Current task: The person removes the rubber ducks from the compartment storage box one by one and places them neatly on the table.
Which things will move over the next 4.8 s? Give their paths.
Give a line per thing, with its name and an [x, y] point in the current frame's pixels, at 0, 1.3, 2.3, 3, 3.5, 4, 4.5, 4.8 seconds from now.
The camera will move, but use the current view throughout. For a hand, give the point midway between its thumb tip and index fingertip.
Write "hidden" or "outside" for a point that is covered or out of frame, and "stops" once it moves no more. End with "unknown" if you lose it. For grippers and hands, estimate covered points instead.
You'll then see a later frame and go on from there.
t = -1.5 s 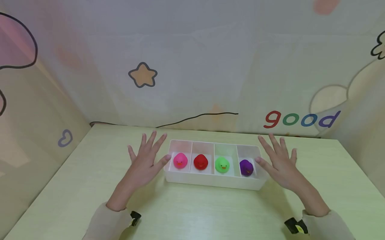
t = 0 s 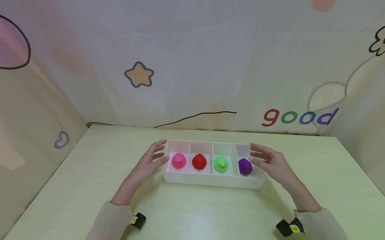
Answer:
purple rubber duck: [245, 167] [243, 166] [247, 154] [261, 141] [268, 139] [263, 145] [264, 149] [262, 149]
right hand: [248, 149] [242, 164] [247, 152] [261, 138] [268, 135] [262, 140] [262, 144] [261, 146]

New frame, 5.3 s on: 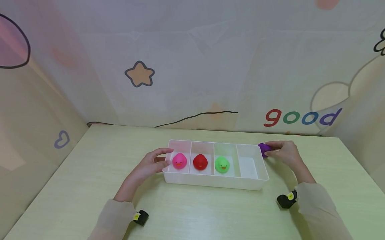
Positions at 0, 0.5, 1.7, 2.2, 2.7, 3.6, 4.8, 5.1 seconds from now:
green rubber duck: [222, 165] [222, 165] [222, 165] [222, 165] [222, 165] [220, 163] [239, 154] [247, 152]
right hand: [262, 146] [263, 142] [234, 152] [221, 156] [217, 159] [219, 159] [239, 151] [247, 149]

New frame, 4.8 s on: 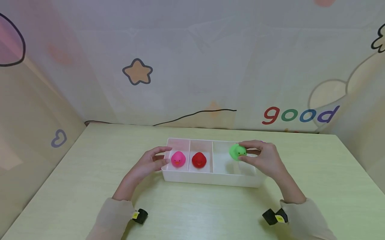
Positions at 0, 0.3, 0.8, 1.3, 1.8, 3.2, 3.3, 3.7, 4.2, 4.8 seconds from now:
green rubber duck: [238, 152] [246, 150] [262, 147] [275, 146] [279, 147] stops
right hand: [238, 149] [246, 147] [261, 144] [274, 143] [277, 143] [275, 146] [275, 146] [275, 146] [276, 140] [263, 139]

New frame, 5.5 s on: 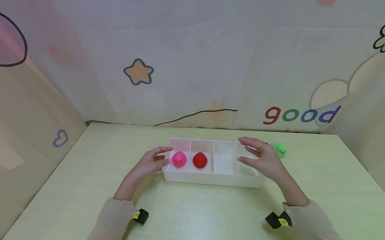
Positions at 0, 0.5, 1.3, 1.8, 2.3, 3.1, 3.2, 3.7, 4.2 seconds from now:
red rubber duck: [200, 160] [200, 160] [200, 160] [197, 159] [195, 160] [197, 156] [198, 155] [206, 151] [223, 147]
right hand: [237, 147] [217, 149] [198, 152] [195, 158] [199, 161] [195, 157] [196, 156] [206, 148] [224, 145]

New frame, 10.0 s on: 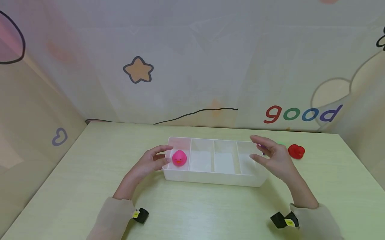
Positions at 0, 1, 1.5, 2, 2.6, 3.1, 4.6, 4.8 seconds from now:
pink rubber duck: [179, 158] [179, 158] [179, 158] [179, 158] [174, 159] [173, 160] [206, 147] [216, 145]
right hand: [248, 144] [200, 149] [182, 151] [176, 152] [178, 158] [176, 158] [207, 145] [218, 143]

